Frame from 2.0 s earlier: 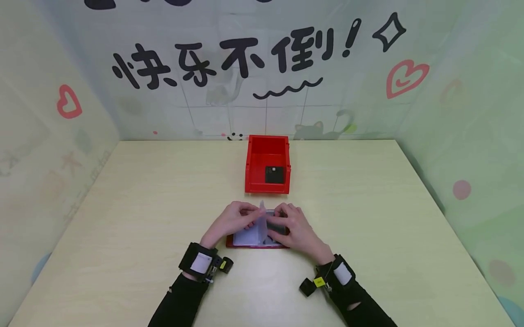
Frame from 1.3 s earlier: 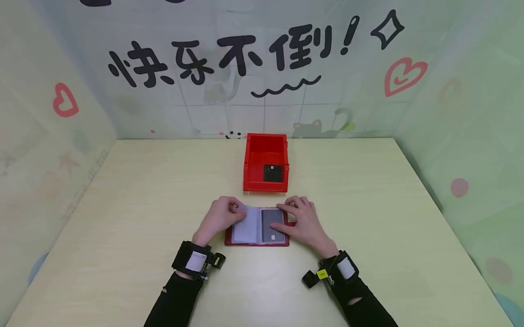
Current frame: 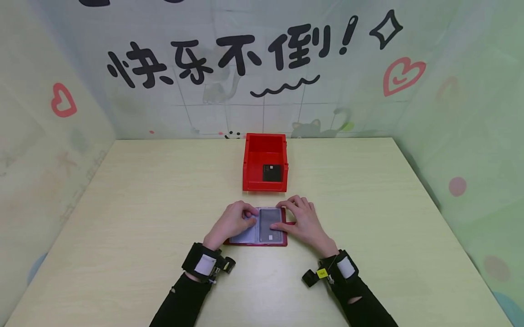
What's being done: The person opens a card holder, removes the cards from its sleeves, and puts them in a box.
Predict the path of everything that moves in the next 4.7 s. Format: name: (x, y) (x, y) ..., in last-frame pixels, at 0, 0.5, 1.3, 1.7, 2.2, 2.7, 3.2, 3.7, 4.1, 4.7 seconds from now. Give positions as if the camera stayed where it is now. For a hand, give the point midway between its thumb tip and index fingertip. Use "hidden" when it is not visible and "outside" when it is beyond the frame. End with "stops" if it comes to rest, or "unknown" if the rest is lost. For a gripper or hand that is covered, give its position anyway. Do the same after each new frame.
black chip card: (271, 225) (270, 225) (266, 224) (263, 224) (250, 221) (243, 215) (246, 209) (252, 203) (258, 191) (265, 174)
left hand: (254, 216) (256, 212) (253, 213) (253, 217) (246, 208) (239, 202) (240, 195) (245, 191) (249, 179) (257, 167)

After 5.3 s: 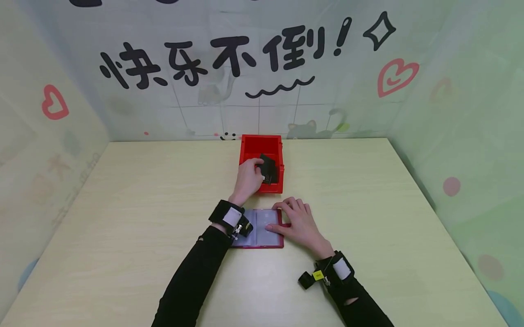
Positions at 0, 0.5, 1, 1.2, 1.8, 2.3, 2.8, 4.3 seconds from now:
left hand: (259, 165) (261, 172) (265, 182) (265, 182) (260, 193) (248, 220) (248, 219) (242, 209)

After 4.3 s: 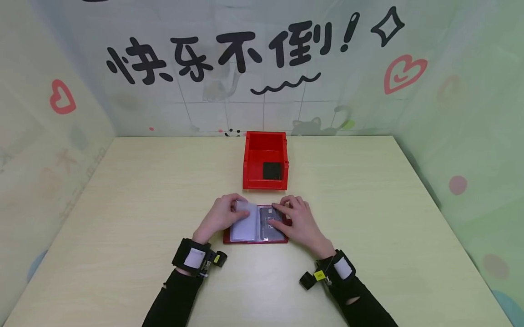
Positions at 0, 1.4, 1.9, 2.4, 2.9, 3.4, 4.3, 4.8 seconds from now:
black VIP card: (271, 223) (271, 223) (271, 223) (264, 222) (262, 221) (252, 217) (254, 194) (267, 172)
left hand: (246, 206) (257, 213) (258, 213) (251, 212) (254, 217) (246, 209) (248, 187) (258, 168)

